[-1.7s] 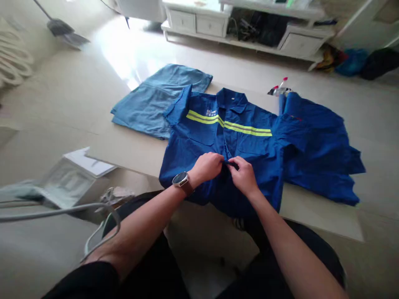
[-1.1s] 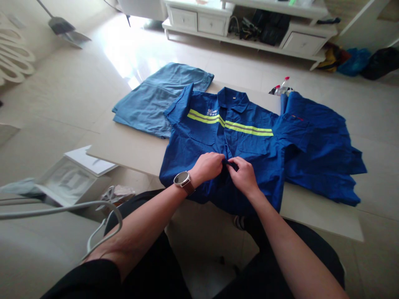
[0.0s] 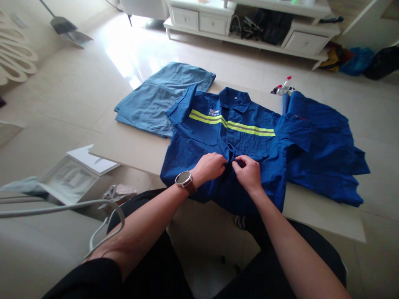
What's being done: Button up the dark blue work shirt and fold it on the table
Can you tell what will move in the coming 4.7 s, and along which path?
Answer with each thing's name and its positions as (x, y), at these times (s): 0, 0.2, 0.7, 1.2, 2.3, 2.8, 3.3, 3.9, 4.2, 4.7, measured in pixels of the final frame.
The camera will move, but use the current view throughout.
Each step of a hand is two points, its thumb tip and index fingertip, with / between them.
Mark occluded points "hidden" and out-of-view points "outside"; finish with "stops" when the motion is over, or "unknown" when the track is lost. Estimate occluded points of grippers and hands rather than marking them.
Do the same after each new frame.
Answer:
dark blue work shirt with yellow stripes: (227, 147) (227, 146) (226, 153) (227, 155) stops
left hand: (221, 165)/(225, 167) (222, 166)/(225, 167) (222, 160)/(218, 158) (222, 162)/(221, 166) (220, 170)/(222, 171) (221, 169)/(223, 167) stops
right hand: (234, 161)/(232, 162) (241, 154)/(239, 168) (228, 176)/(232, 188) (229, 164)/(230, 170) (227, 170)/(227, 167) (230, 169)/(226, 170) stops

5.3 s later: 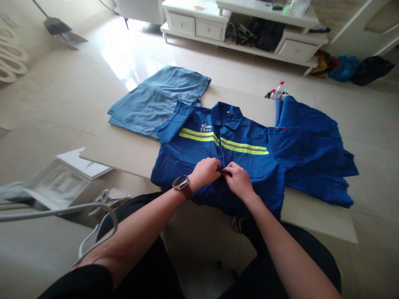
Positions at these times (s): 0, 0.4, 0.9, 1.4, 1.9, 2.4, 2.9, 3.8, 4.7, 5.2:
dark blue work shirt with yellow stripes: (223, 161) (223, 161) (223, 160) (222, 159) (223, 160) (224, 163) (222, 168) (221, 176) stops
left hand: (216, 171)/(220, 171) (217, 171)/(221, 170) (218, 172)/(221, 172) (217, 172)/(220, 171) (217, 172)/(221, 171) (214, 176)/(218, 173) (214, 184)/(218, 186) (220, 171)/(212, 168) (215, 170)/(218, 170) (216, 168)/(218, 168)
right hand: (224, 172)/(220, 174) (225, 172)/(220, 173) (225, 171)/(221, 171) (225, 171)/(220, 171) (227, 169)/(222, 169) (232, 164)/(232, 172) (229, 174)/(226, 172) (234, 170)/(225, 171) (224, 170)/(222, 168) (225, 168)/(221, 169)

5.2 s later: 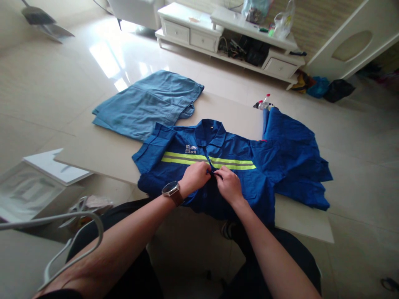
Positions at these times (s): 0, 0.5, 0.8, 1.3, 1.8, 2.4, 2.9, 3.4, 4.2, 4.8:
left hand: (207, 174)/(210, 174) (208, 174)/(211, 175) (208, 174)/(211, 176) (210, 180)/(219, 178) (211, 174)/(215, 170) (160, 154)/(147, 143) (159, 155)/(146, 145) (132, 140)/(125, 139) (194, 179)/(201, 170) (201, 177)/(201, 172)
right hand: (216, 174)/(212, 175) (215, 174)/(212, 175) (215, 174)/(213, 174) (221, 170)/(218, 170) (219, 169)/(217, 169) (267, 167)/(271, 166) unknown

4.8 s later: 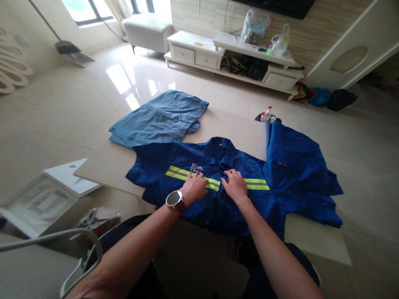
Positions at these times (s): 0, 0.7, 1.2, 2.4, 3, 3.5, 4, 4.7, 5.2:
dark blue work shirt with yellow stripes: (218, 198) (222, 196) (222, 194) (217, 197) (215, 195) (227, 162) (218, 165) (224, 164) (224, 164)
left hand: (207, 191)/(208, 185) (222, 175)/(219, 169) (221, 171)/(223, 173) (207, 188)/(208, 183) (203, 187)/(205, 184) (204, 187)/(208, 166) unknown
right hand: (224, 178)/(224, 173) (227, 174)/(226, 177) (228, 172)/(225, 172) (236, 182)/(235, 179) (228, 152)/(226, 146) (249, 77)/(258, 64) (221, 228)/(219, 201) (219, 215)/(226, 213) (238, 212)/(237, 208)

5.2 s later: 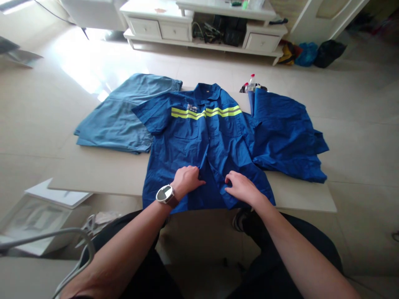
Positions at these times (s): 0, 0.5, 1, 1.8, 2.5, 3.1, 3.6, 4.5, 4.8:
dark blue work shirt with yellow stripes: (206, 145) (205, 144) (209, 148) (211, 162) (204, 174) (205, 170) stops
left hand: (204, 182)/(195, 180) (206, 177)/(201, 183) (210, 194)/(198, 209) (203, 211)/(197, 217) (209, 222)/(203, 230) (213, 219)/(209, 218) (213, 223)/(211, 222) (209, 219)/(208, 219) (208, 218)/(208, 216)
right hand: (228, 188)/(226, 185) (234, 193)/(230, 187) (225, 202)/(219, 197) (223, 207)/(219, 200) (217, 215)/(217, 205) (210, 216)/(209, 210) (212, 214)/(211, 214) (213, 219)/(210, 215) (211, 223)/(208, 218)

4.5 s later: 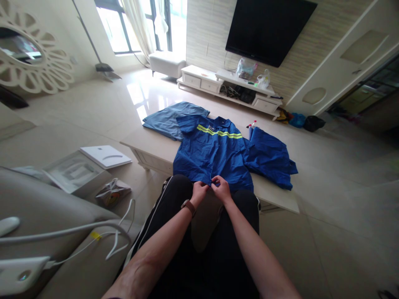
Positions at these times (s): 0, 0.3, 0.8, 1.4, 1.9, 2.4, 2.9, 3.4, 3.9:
left hand: (210, 186)/(209, 186) (209, 185)/(209, 185) (212, 182)/(210, 184) (209, 181)/(207, 184) (210, 192)/(211, 197) (208, 175)/(207, 179) (212, 171)/(211, 170) stops
right hand: (213, 184)/(211, 182) (211, 187)/(210, 184) (215, 181)/(215, 183) (210, 187)/(209, 187) (210, 185)/(208, 181) (213, 174)/(213, 173) (219, 176)/(216, 170) (221, 172)/(219, 168) (215, 169)/(217, 170)

